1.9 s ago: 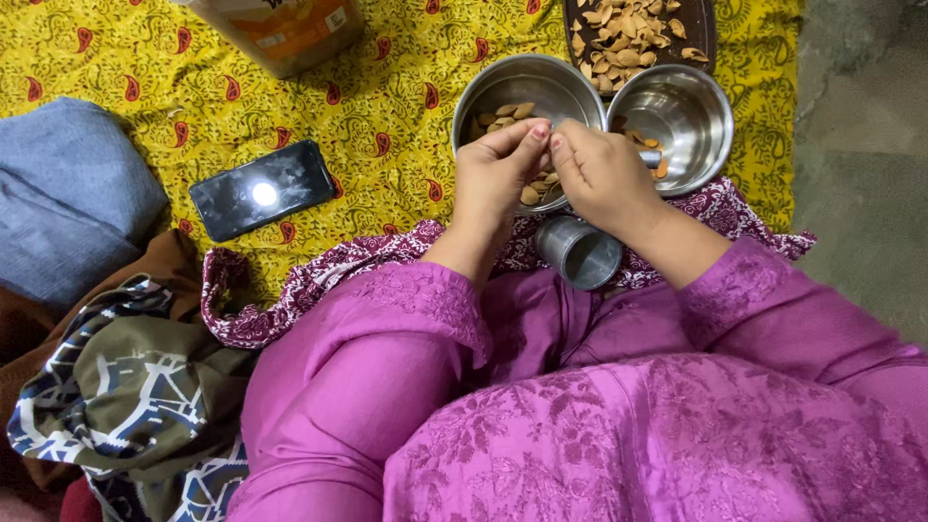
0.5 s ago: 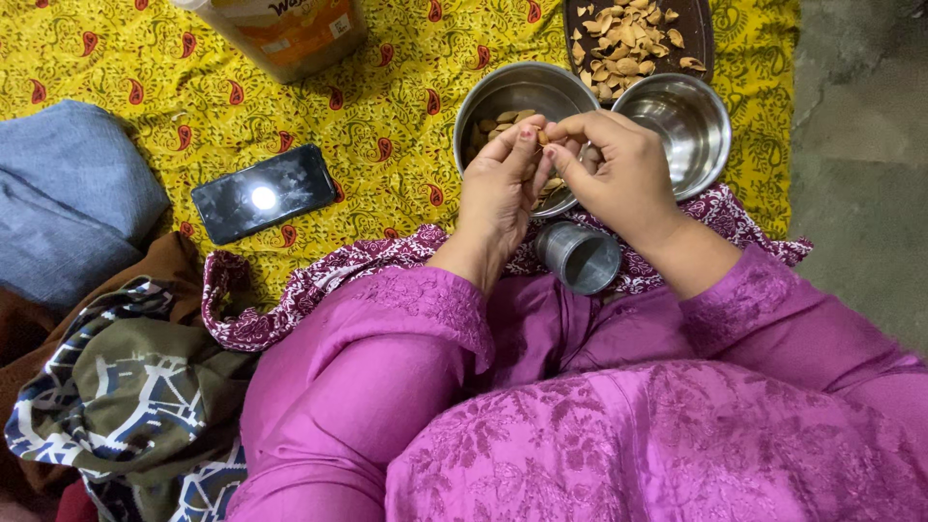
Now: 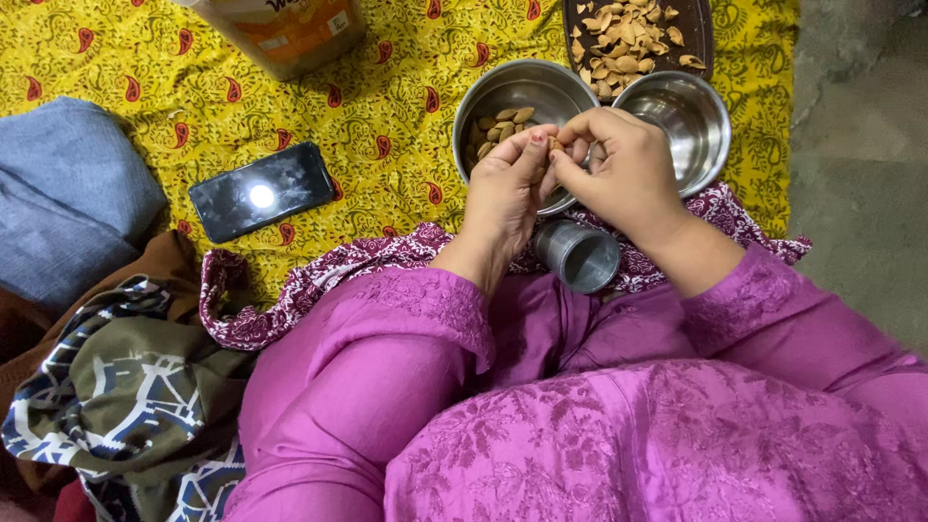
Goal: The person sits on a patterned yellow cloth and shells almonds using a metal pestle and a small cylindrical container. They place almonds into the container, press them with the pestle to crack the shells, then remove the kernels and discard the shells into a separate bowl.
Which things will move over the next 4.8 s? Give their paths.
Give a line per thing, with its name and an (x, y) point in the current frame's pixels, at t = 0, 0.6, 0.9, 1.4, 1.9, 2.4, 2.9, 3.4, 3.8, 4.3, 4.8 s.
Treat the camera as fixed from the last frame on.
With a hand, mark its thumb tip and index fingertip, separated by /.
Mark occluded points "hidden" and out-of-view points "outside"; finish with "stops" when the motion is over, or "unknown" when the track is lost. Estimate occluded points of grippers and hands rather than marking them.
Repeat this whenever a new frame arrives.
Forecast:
almond shell pieces: hidden (531, 160) (570, 125) (634, 69) hidden hidden hidden hidden hidden hidden hidden
left hand: (536, 133)/(552, 128) (485, 122)/(541, 121) (547, 124)/(570, 103) (493, 90)/(514, 46) (406, 75)/(453, 48) (437, 75)/(456, 63) (456, 82)/(467, 69) (545, 117)/(549, 107) (553, 125)/(556, 112) (553, 138)/(553, 123) (556, 139)/(558, 128)
right hand: (556, 152)/(563, 140) (638, 104)/(634, 87) (593, 120)/(555, 128) (648, 28)/(627, 36) (581, 27)/(579, 18) (529, 111)/(537, 106) (531, 120)/(533, 106) (551, 139)/(562, 131) (565, 141)/(565, 129) (561, 151)/(569, 141) (558, 149)/(564, 140)

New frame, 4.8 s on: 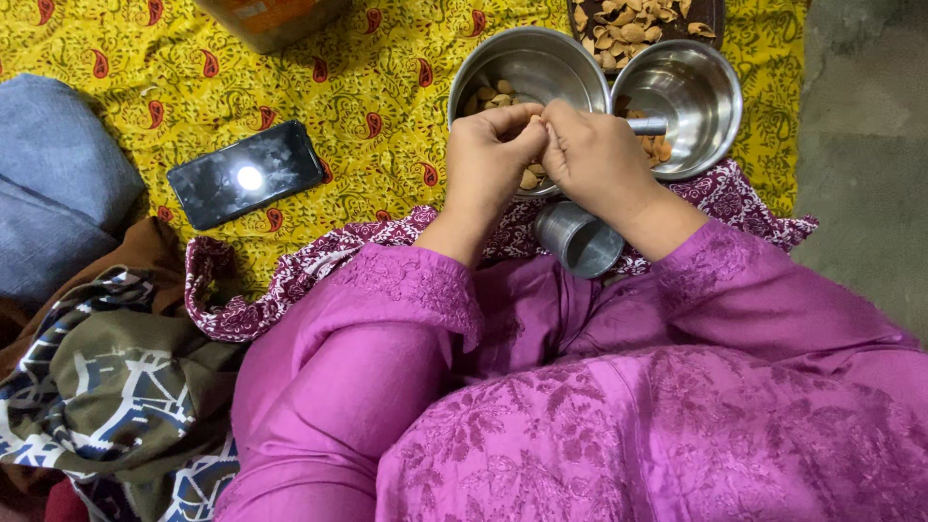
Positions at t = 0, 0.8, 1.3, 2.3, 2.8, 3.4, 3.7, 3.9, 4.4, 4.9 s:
almond: (541, 119) (532, 102) (528, 97) hidden hidden hidden (515, 107) (524, 105) (531, 113) hidden
left hand: (541, 122)/(543, 110) (520, 114)/(538, 103) (520, 98)/(533, 113) (530, 109)/(536, 107) (522, 109)/(526, 111) (513, 102)/(520, 102) (497, 99)/(517, 92) (504, 97)/(522, 88) (512, 94)/(522, 95) (523, 103)/(531, 98)
right hand: (544, 132)/(549, 123) (549, 102)/(550, 103) (538, 115)/(547, 102) (539, 133)/(541, 109) (533, 133)/(538, 116) (528, 132)/(537, 123) (536, 113)/(534, 103) (547, 104)/(544, 92) (530, 122)/(532, 106) (537, 126)/(541, 110)

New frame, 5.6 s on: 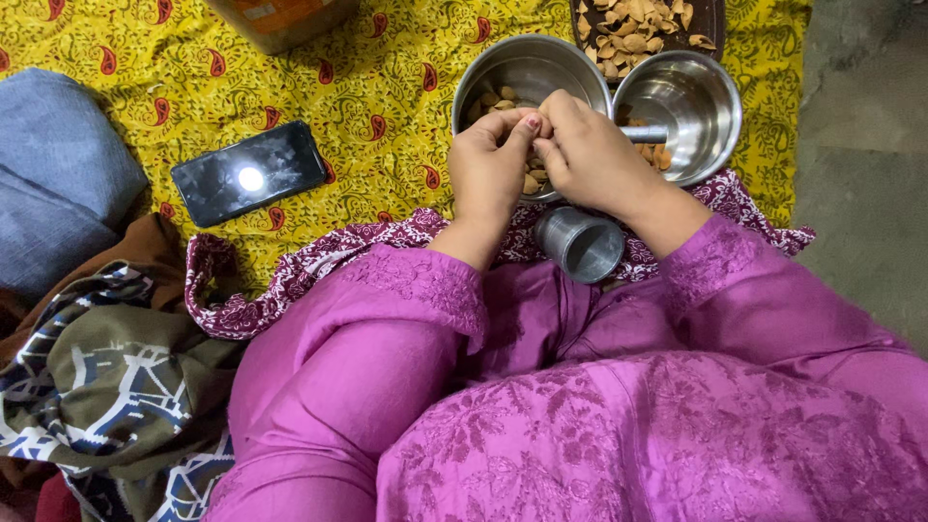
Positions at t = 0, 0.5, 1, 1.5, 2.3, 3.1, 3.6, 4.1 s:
left hand: (532, 117)/(538, 117) (529, 117)/(529, 116) (527, 102)/(531, 98) (538, 113)/(538, 104) (518, 105)/(528, 94) (524, 107)/(533, 92) (532, 108)/(542, 96) (528, 101)/(537, 99)
right hand: (539, 143)/(547, 120) (536, 140)/(546, 120) (540, 121)/(536, 95) (547, 108)/(540, 105) (539, 117)/(531, 104) (553, 113)/(541, 88) (561, 96)/(556, 88) (545, 108)/(557, 114)

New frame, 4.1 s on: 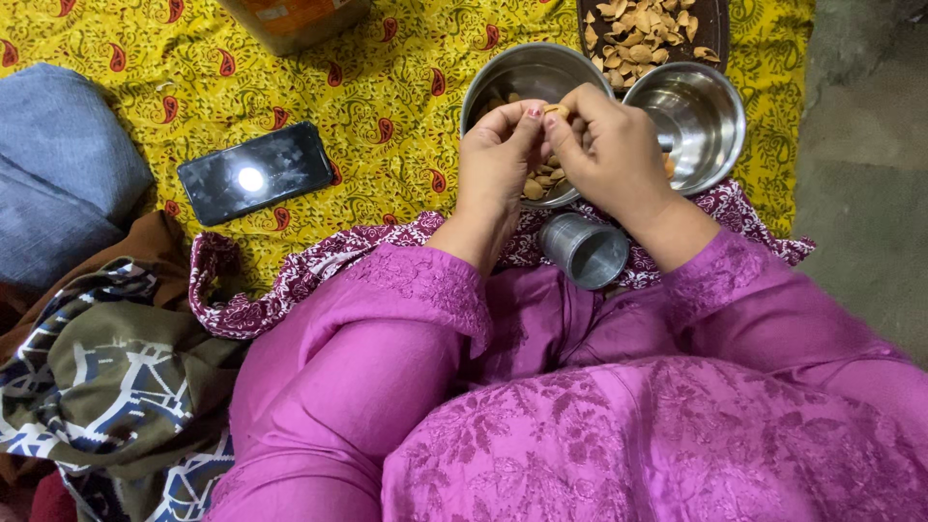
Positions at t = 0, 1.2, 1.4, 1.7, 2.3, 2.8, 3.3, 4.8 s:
almond: (555, 112) hidden hidden hidden (575, 125) (578, 123) hidden hidden
left hand: (535, 108)/(544, 106) (547, 122)/(538, 174) (550, 124)/(547, 161) (509, 99)/(551, 146) (516, 101)/(567, 106) (540, 114)/(569, 111) (481, 94)/(563, 102) (624, 167)/(631, 109)
right hand: (553, 115)/(564, 121) (523, 215)/(540, 215) (522, 221)/(538, 219) (530, 192)/(537, 183) (568, 132)/(561, 121) (570, 131)/(566, 109) (572, 133)/(563, 113) (562, 127)/(525, 134)

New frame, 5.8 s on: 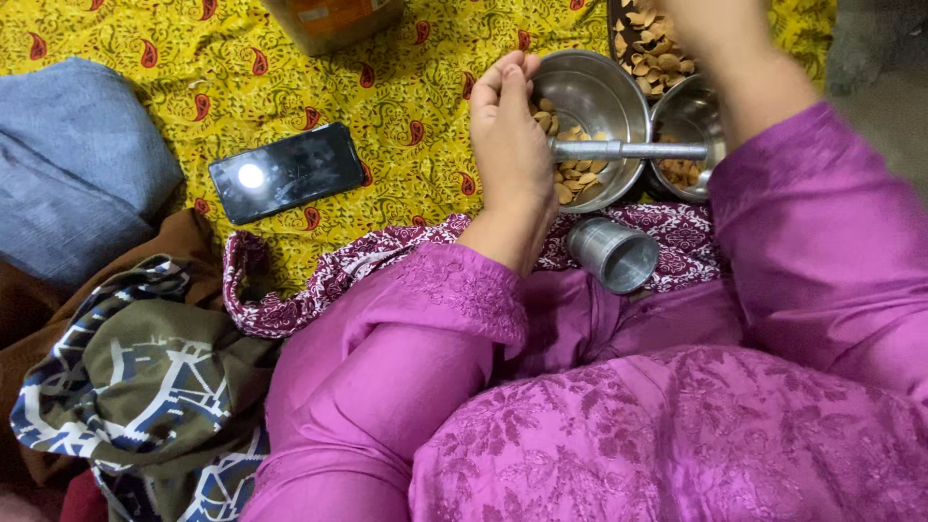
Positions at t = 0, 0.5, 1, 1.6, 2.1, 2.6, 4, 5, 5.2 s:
metal pestle: (616, 149) (616, 149) (616, 149) (600, 158) (688, 264) (630, 256) (596, 151) stops
small cylindrical metal mortar: (612, 254) (612, 254) (612, 254) (618, 254) (594, 237) (584, 243) (612, 225) (646, 219) (576, 251)
left hand: (504, 68)/(518, 53) (511, 81)/(518, 68) (567, 114)/(585, 95) (597, 227)/(580, 202) (577, 209)/(572, 198) (537, 218)/(537, 216) (574, 194)/(580, 181) (514, 116)/(564, 119) (516, 121)/(574, 122)

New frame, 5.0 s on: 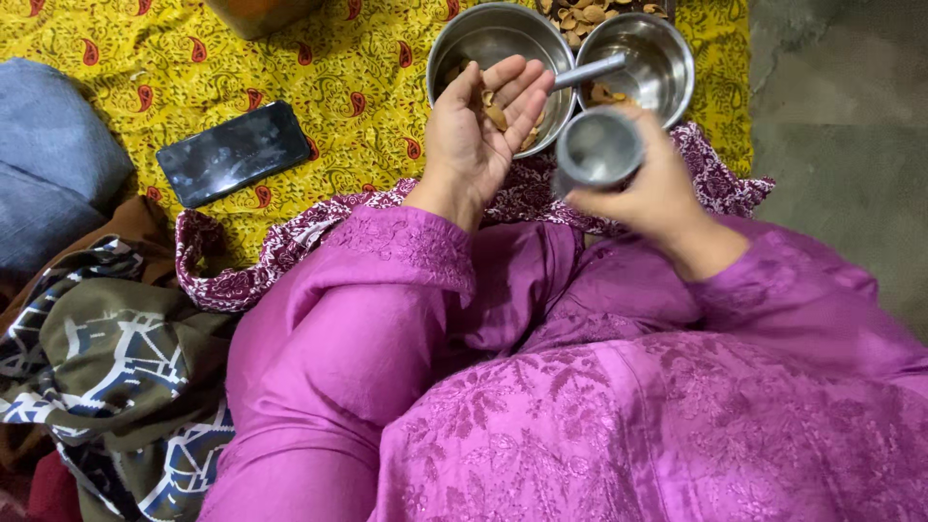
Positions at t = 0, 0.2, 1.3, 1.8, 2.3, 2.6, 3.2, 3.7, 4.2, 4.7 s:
small cylindrical metal mortar: (599, 152) (537, 196) hidden hidden (567, 213) (567, 213) (567, 213) (567, 208) (567, 202) (566, 197)
almond: (494, 113) (500, 118) (560, 175) (550, 185) hidden hidden hidden hidden hidden hidden
left hand: (467, 61)/(519, 61) (470, 66)/(530, 63) (517, 148)/(556, 146) (531, 152)/(566, 151) (534, 147)/(573, 152) (518, 137)/(562, 142) (675, 213)/(681, 154) (608, 154)/(580, 90) (582, 198)/(592, 166) (550, 202)/(569, 160)
right hand: (568, 193)/(599, 111) (545, 228)/(541, 157) (565, 179)/(564, 164) (566, 181)/(560, 167) (642, 89)/(637, 87) (705, 49)/(679, 54) (614, 132)/(572, 159) outside (544, 17)/(543, 9) (500, 81)/(505, 63)

